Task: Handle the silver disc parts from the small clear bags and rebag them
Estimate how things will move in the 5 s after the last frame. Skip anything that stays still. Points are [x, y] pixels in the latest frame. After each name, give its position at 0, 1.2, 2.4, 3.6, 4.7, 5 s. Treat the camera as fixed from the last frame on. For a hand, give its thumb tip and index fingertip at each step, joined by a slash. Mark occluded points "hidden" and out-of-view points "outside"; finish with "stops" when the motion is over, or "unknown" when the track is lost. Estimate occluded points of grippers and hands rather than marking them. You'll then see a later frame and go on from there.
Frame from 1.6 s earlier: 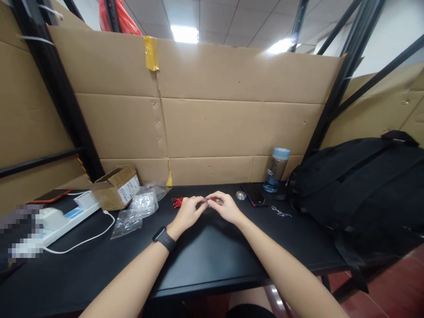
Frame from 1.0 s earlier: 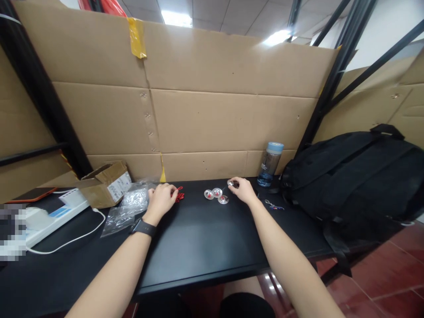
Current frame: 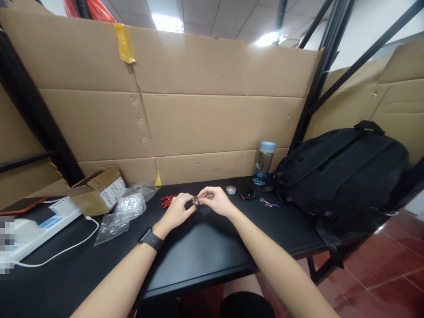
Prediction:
silver disc: [205, 196] [205, 196] [200, 200] [191, 197] [192, 198] [195, 201]
silver disc: [197, 201] [222, 184] hidden hidden hidden hidden
red plastic pin: [205, 195] [205, 195] [200, 200] [195, 197] [196, 198] [193, 199]
left hand: [196, 204]/[197, 205] [176, 197]/[176, 200] [190, 205]/[193, 205] [193, 197]/[192, 197] [194, 199]/[193, 197] [196, 201]/[197, 200]
right hand: [199, 202]/[199, 199] [219, 189]/[220, 182] [203, 199]/[200, 203] [203, 207]/[203, 199] [203, 202]/[200, 184] [195, 208]/[191, 197]

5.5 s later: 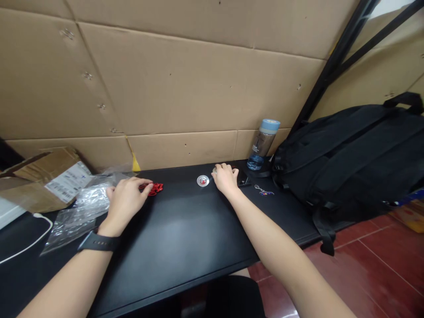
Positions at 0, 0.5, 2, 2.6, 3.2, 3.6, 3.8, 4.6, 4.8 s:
silver disc: [203, 181] [203, 181] [202, 179] [183, 195] [174, 197] [186, 186] [206, 173] [215, 176] [215, 176]
red plastic pin: [203, 182] [203, 182] hidden [187, 192] [176, 191] [172, 190] [150, 184] hidden hidden
left hand: [152, 184]/[152, 185] [157, 188]/[159, 187] [180, 200]/[182, 202] [176, 193]/[182, 190] [175, 194]/[175, 197] [164, 189]/[165, 192] [150, 184]/[152, 187] [151, 187]/[154, 184] [175, 201]/[180, 192]
right hand: [214, 173]/[216, 169] [220, 179]/[221, 173] [206, 182]/[202, 176] [187, 192]/[184, 191] [179, 196]/[174, 187] [186, 192]/[184, 177] [206, 179]/[205, 169] [215, 178]/[214, 170] [202, 193]/[198, 181]

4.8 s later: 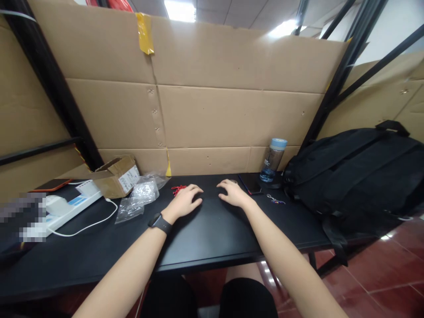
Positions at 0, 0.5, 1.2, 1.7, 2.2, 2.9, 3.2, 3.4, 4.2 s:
silver disc: [232, 183] [233, 182] [233, 182] [232, 184] [231, 183] [219, 182] [213, 185] [207, 189] [204, 189]
left hand: [201, 199]/[204, 193] [209, 217]/[213, 203] [207, 216]/[211, 203] [195, 197]/[192, 192] [194, 199]/[198, 194] [198, 196]/[198, 198] [201, 191]/[201, 192] [205, 192]/[205, 191] [202, 190]/[203, 192]
right hand: [220, 196]/[218, 186] [218, 214]/[216, 195] [219, 211]/[215, 197] [232, 188]/[232, 180] [232, 185]/[232, 182] [220, 189]/[218, 178] [213, 193]/[212, 181] [209, 197]/[208, 183] [207, 193]/[206, 189]

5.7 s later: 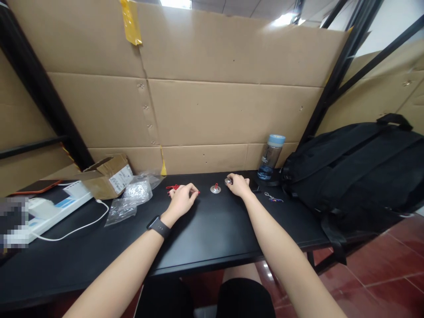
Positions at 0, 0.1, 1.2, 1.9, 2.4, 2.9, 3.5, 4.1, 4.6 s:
silver disc: [215, 190] [215, 190] [215, 190] [215, 190] [207, 205] [201, 186] [197, 182] [200, 182] [202, 187]
silver disc: [229, 181] [229, 180] [199, 188] [212, 191] [214, 189] [213, 194] [214, 175] [204, 182] [204, 187]
red plastic pin: [216, 185] [216, 185] hidden hidden [206, 203] [198, 186] [194, 183] [197, 183] [200, 188]
red plastic pin: [197, 193] [197, 190] [197, 188] hidden hidden hidden [216, 176] [206, 182] hidden
left hand: [196, 192]/[196, 195] [197, 192]/[197, 193] [198, 189]/[198, 190] [203, 194]/[205, 191] [206, 203]/[210, 203] [198, 187]/[198, 188] [192, 183]/[193, 184] [194, 183]/[195, 184] [198, 187]/[198, 187]
right hand: [228, 183]/[227, 179] [228, 183]/[227, 177] [200, 192]/[202, 189] [207, 193]/[208, 195] [218, 190]/[213, 189] [215, 190]/[215, 193] [217, 176]/[216, 179] [207, 181]/[207, 183] [204, 186]/[202, 180]

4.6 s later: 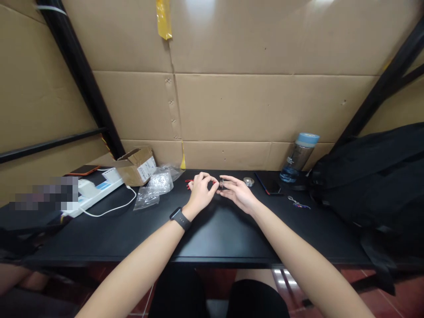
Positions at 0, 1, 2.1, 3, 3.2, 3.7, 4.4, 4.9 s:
silver disc: [221, 185] [229, 182] [242, 184] [230, 197] [228, 195] hidden hidden hidden
silver disc: [223, 185] [231, 181] [247, 184] hidden hidden hidden hidden hidden
small clear plastic bag: hidden [161, 183] [224, 188] [223, 189] [221, 189] [226, 195] [223, 185] [224, 190]
left hand: [218, 184]/[217, 184] [168, 197]/[165, 193] [228, 209]/[231, 198] [228, 215]/[235, 206] [227, 215]/[234, 206] [221, 212]/[230, 207] [217, 189]/[216, 192] [217, 192]/[220, 186]
right hand: [224, 184]/[222, 177] [232, 181]/[230, 175] [242, 190]/[239, 183] [232, 201]/[233, 196] [230, 199]/[232, 193] [226, 191]/[227, 185] [229, 190]/[229, 191] [231, 192]/[226, 187]

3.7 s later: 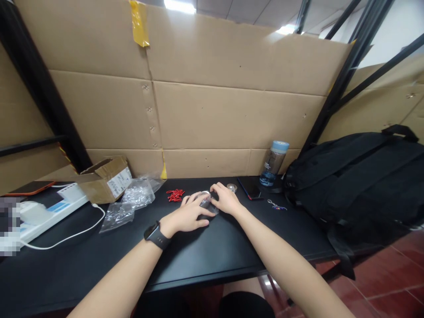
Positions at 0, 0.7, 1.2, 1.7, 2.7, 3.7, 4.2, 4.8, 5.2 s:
silver disc: hidden hidden hidden hidden hidden [230, 188] [231, 187] [217, 188] [206, 189]
small clear plastic bag: [209, 204] [207, 194] [208, 199] [208, 198] [170, 180] [178, 180] stops
left hand: [205, 223]/[214, 216] [200, 199]/[200, 201] [200, 202]/[204, 194] [204, 200]/[203, 201] [165, 187]/[169, 186] [166, 192]/[171, 190] [196, 200]/[200, 203] [203, 205]/[201, 207] [201, 194]/[202, 194]
right hand: [210, 200]/[211, 193] [213, 198]/[213, 199] [215, 200]/[209, 195] [212, 196]/[210, 195] [181, 181]/[180, 176] [234, 193]/[230, 186] [232, 190]/[230, 186] [219, 194]/[216, 185] [206, 198]/[205, 184]

